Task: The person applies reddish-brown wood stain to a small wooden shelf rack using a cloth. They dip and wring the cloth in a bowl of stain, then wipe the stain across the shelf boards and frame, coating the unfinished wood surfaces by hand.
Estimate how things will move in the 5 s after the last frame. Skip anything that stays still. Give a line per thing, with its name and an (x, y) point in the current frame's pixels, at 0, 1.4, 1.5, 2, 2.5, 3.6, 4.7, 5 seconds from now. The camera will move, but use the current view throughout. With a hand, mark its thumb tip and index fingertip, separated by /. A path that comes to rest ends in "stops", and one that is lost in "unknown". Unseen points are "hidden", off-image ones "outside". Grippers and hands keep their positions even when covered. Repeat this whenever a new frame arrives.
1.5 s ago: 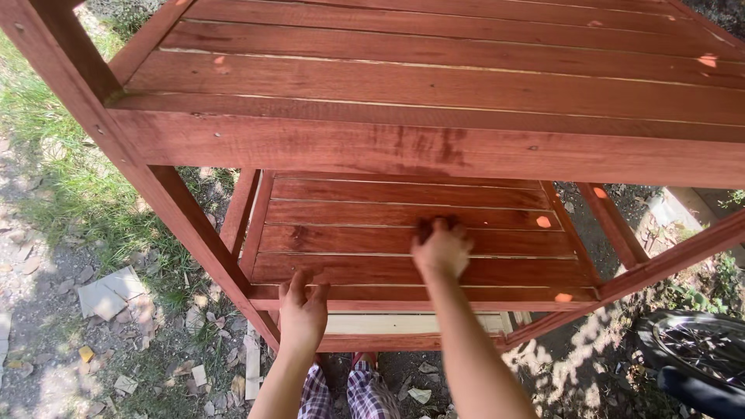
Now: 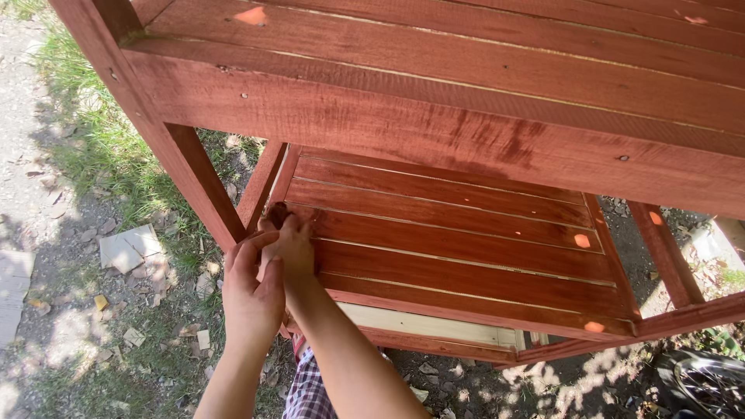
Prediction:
brown stain-soaked cloth: (279, 216) (583, 231) (571, 229) (299, 181) (583, 210) hidden hidden (272, 154)
left hand: (274, 260)/(271, 237) (417, 251)/(415, 233) (421, 252)/(420, 234) (346, 225)/(342, 204) (352, 218)/(339, 186) (363, 204)/(349, 178) (355, 184)/(338, 156) (314, 178)/(302, 157)
right hand: (259, 252)/(261, 225) (563, 231)/(581, 210) (559, 227)/(580, 209) (341, 196)/(335, 182) (553, 223)/(565, 206) (538, 210)/(556, 196) (485, 163)/(500, 164) (269, 180)/(271, 156)

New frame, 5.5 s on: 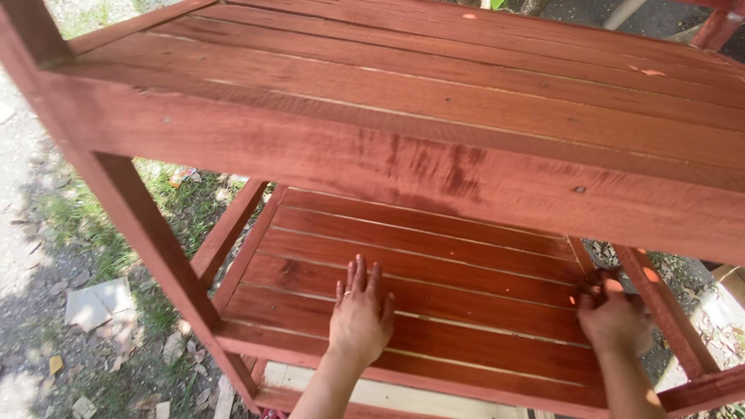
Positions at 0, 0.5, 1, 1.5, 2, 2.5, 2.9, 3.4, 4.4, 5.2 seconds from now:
brown stain-soaked cloth: (603, 286) (274, 261) (537, 332) (427, 335) (608, 409) outside (459, 391) (257, 326) outside (346, 374)
left hand: (386, 294)/(370, 261) (274, 311)/(272, 274) (362, 349)/(357, 307) (446, 382)/(437, 337) (483, 412)/(475, 367) outside/(401, 379) (306, 406)/(315, 358) (216, 404)/(227, 356) outside/(458, 406) (247, 406)/(258, 362)
right hand: (576, 292)/(593, 271) (268, 290)/(278, 261) (522, 346)/(533, 314) (423, 381)/(436, 352) outside outside (418, 402)/(464, 399) (234, 363)/(254, 347) outside (315, 379)/(345, 363)

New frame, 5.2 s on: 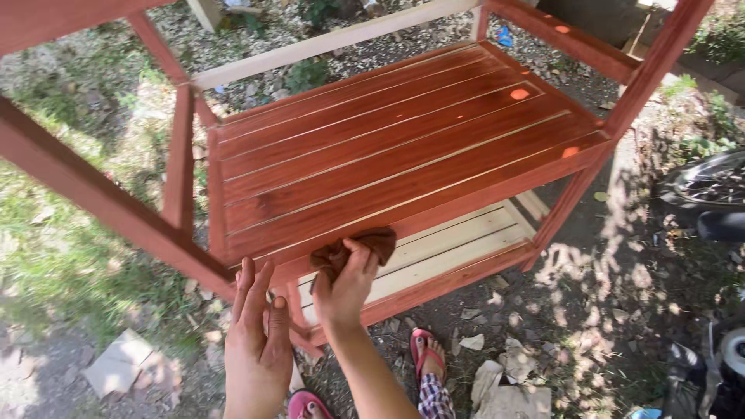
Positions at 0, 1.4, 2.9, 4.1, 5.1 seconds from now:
brown stain-soaked cloth: (354, 250) outside hidden hidden outside
left hand: (277, 300)/(266, 265) outside unknown
right hand: (330, 269)/(347, 242) outside unknown

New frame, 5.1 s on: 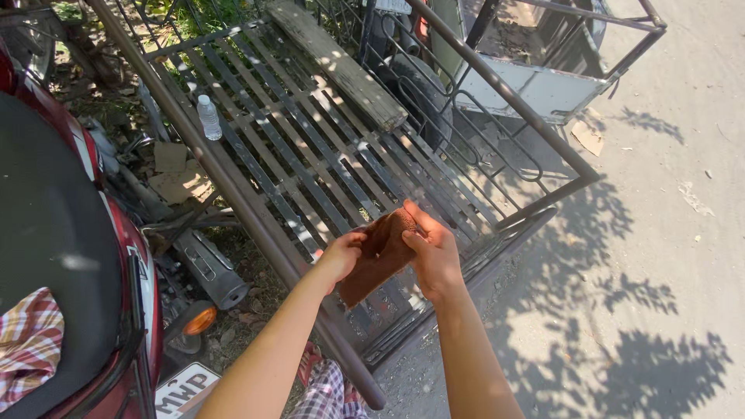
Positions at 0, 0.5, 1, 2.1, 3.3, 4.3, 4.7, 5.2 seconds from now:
brown stain-soaked cloth: (380, 253) (380, 246) (359, 272) (361, 286) (346, 256) (358, 245) (359, 228) (355, 228)
left hand: (360, 252)/(370, 239) (364, 253)/(374, 245) (344, 269)/(343, 257) (357, 285)/(351, 279) (330, 247)/(331, 253) (354, 247)/(353, 241) (369, 229)/(368, 223) (347, 234)/(341, 224)
right hand: (406, 233)/(405, 202) (403, 229)/(398, 215) (366, 267)/(358, 255) (352, 265)/(352, 265) (343, 246)/(336, 243) (359, 243)/(347, 237) (353, 254)/(350, 241) (366, 234)/(366, 223)

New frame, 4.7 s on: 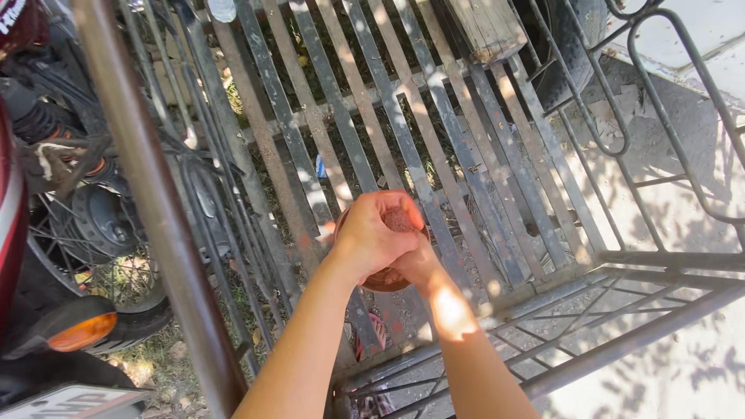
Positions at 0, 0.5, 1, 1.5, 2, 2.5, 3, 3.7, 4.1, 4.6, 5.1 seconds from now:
brown stain-soaked cloth: (397, 222) (392, 220) (396, 215) (392, 214) (379, 230) (379, 236) (378, 234) (381, 232) (388, 224) stops
left hand: (411, 241)/(413, 230) (374, 231)/(369, 211) (383, 252)/(365, 213) (368, 239)/(363, 206) (371, 213)/(346, 211) (380, 218)/(369, 212) (369, 209)/(358, 213) (359, 197)/(354, 204) (364, 193)/(370, 199) (367, 191)/(378, 195) (377, 182)/(373, 199)
right hand: (378, 251)/(381, 229) (406, 233)/(412, 213) (402, 224)/(406, 200) (412, 230)/(412, 193) (400, 268)/(398, 223) (389, 197)/(369, 210) (387, 208)/(379, 204) (383, 203)/(387, 204) (389, 202)/(394, 204) (388, 198)/(398, 205) (394, 194)/(406, 193)

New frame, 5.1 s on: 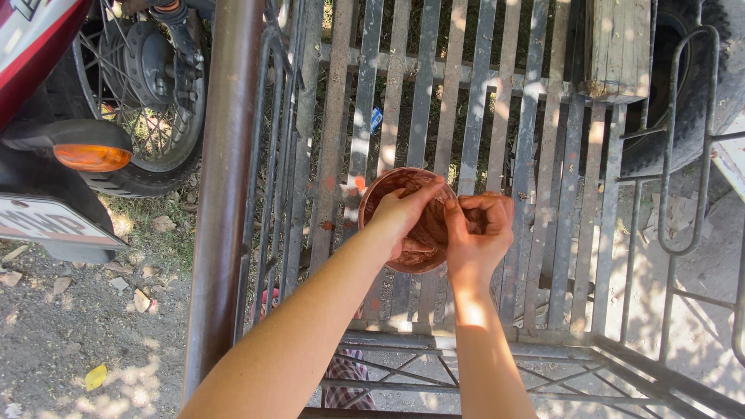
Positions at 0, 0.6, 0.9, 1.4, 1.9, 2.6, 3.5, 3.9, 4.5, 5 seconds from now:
brown stain-soaked cloth: (433, 223) (429, 209) (427, 209) (422, 225) (422, 228) (434, 232) (450, 216) (446, 223) (453, 227) (427, 242)
left hand: (440, 179)/(422, 192) (442, 192)/(427, 184) (439, 199)/(430, 179) (411, 184)/(418, 197) (421, 207)/(431, 214) (436, 195)/(443, 211) (463, 225)/(467, 198) (443, 175)/(436, 175) (464, 183)/(462, 203) (454, 207)/(464, 210)
right hand: (455, 201)/(467, 207) (460, 198)/(441, 193) (466, 172)/(468, 194) (439, 204)/(451, 225) (428, 224)/(444, 242) (451, 208)/(459, 225) (495, 189)/(448, 185) (488, 206)/(495, 212) (468, 225)/(486, 242) (389, 303)/(393, 303)

